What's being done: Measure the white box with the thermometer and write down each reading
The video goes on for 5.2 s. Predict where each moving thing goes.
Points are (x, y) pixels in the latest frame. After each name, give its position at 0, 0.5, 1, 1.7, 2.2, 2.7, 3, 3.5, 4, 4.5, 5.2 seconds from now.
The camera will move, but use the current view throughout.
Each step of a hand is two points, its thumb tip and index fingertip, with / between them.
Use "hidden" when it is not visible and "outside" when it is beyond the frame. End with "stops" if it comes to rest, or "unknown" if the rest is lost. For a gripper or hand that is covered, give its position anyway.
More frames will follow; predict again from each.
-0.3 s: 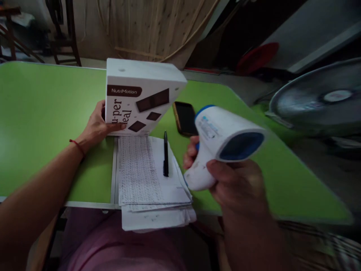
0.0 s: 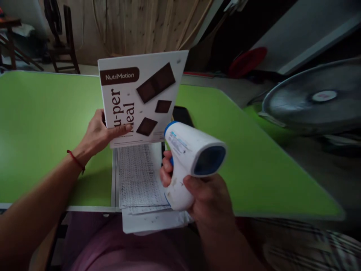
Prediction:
white NutriMotion Super Meal box: (141, 99) (147, 121) (148, 121) (147, 122) (146, 121) (145, 123) (143, 120) (127, 100) (132, 102) stops
white and blue infrared thermometer: (187, 162) (170, 174) (165, 173) (164, 173) (163, 173) (208, 155) (207, 155) (220, 161) stops
black pen: (163, 151) (163, 151) (163, 151) (163, 151) (163, 151) (163, 151) (163, 151) (163, 151) (168, 153) (208, 148) (195, 149)
left hand: (133, 129)/(119, 115) (139, 149)/(138, 135) (140, 152)/(140, 137) (140, 152)/(140, 136) (138, 143)/(135, 135) (135, 146)/(131, 131) (133, 141)/(129, 129) (119, 130)/(112, 110) (121, 123)/(101, 94) (152, 175)/(146, 160) (150, 175)/(146, 160)
right hand: (174, 173)/(165, 166) (163, 178)/(151, 168) (156, 175)/(146, 169) (152, 176)/(146, 172) (154, 179)/(148, 179) (206, 163)/(205, 151) (209, 163)/(206, 149) (173, 141)/(159, 141) (169, 142)/(166, 146) (165, 145)/(165, 146) (160, 146)/(159, 147)

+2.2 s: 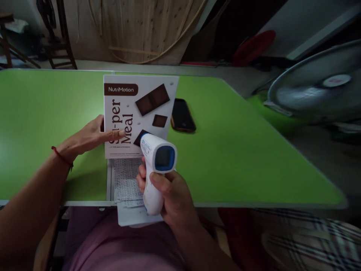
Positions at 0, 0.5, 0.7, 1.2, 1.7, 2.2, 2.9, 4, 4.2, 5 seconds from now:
white NutriMotion Super Meal box: (139, 116) (138, 118) (136, 115) (120, 95) (124, 97) stops
white and blue infrared thermometer: (156, 167) (206, 148) (205, 148) (215, 152) stops
black pen: (160, 162) (160, 162) (160, 162) (160, 162) (160, 147) (197, 141) (185, 142) stops
left hand: (130, 138)/(129, 130) (128, 142)/(125, 127) (125, 136)/(123, 125) (113, 126)/(105, 106) (114, 119)/(92, 90) (148, 169)/(142, 155) stops
right hand: (146, 174)/(142, 174) (203, 155)/(202, 144) (206, 156)/(204, 141) (170, 135)/(156, 136) (165, 136)/(162, 140) (161, 139)/(161, 140) (155, 141)/(155, 142) (157, 141)/(156, 143) stops

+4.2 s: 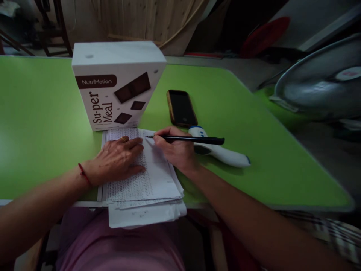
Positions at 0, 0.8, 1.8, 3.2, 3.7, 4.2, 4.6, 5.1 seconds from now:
white NutriMotion Super Meal box: (117, 86) (117, 86) (117, 86) (117, 86) (116, 88) (118, 89) (126, 113) (132, 113)
white and blue infrared thermometer: (216, 151) (216, 151) (216, 151) (216, 151) (216, 151) (224, 140) hidden (149, 175)
black pen: (186, 139) (186, 139) (190, 139) (163, 148) (158, 153) stops
left hand: (141, 167)/(138, 151) (140, 167)/(138, 152) (140, 166)/(138, 151) (113, 114)/(83, 93) (111, 119)/(101, 97) (107, 117)/(111, 111) (119, 135)/(120, 127) (121, 142)/(121, 134)
right hand: (154, 136)/(154, 138) (155, 135)/(156, 138) (158, 135)/(159, 137) (166, 136)/(152, 131) (206, 151)/(214, 132) (206, 152)/(213, 144) (188, 215)/(149, 178) (135, 184)/(134, 173)

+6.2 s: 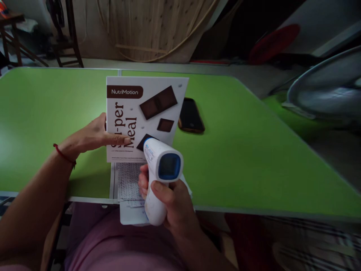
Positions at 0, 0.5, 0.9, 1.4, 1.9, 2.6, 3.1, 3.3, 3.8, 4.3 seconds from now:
white NutriMotion Super Meal box: (144, 118) (142, 120) (133, 106) (122, 89) (122, 93) stops
white and blue infrared thermometer: (160, 175) (182, 176) (215, 151) (229, 156) stops
black pen: (169, 155) (169, 155) (169, 155) (169, 155) (179, 144) (215, 140) (193, 143) stops
left hand: (133, 145)/(135, 135) (132, 144)/(134, 126) unknown
right hand: (147, 180)/(141, 179) (165, 187)/(153, 171) (212, 160)/(212, 148) (188, 149)/(177, 141) (172, 134)/(162, 130) (180, 132)/(169, 132) (161, 140)/(162, 143) stops

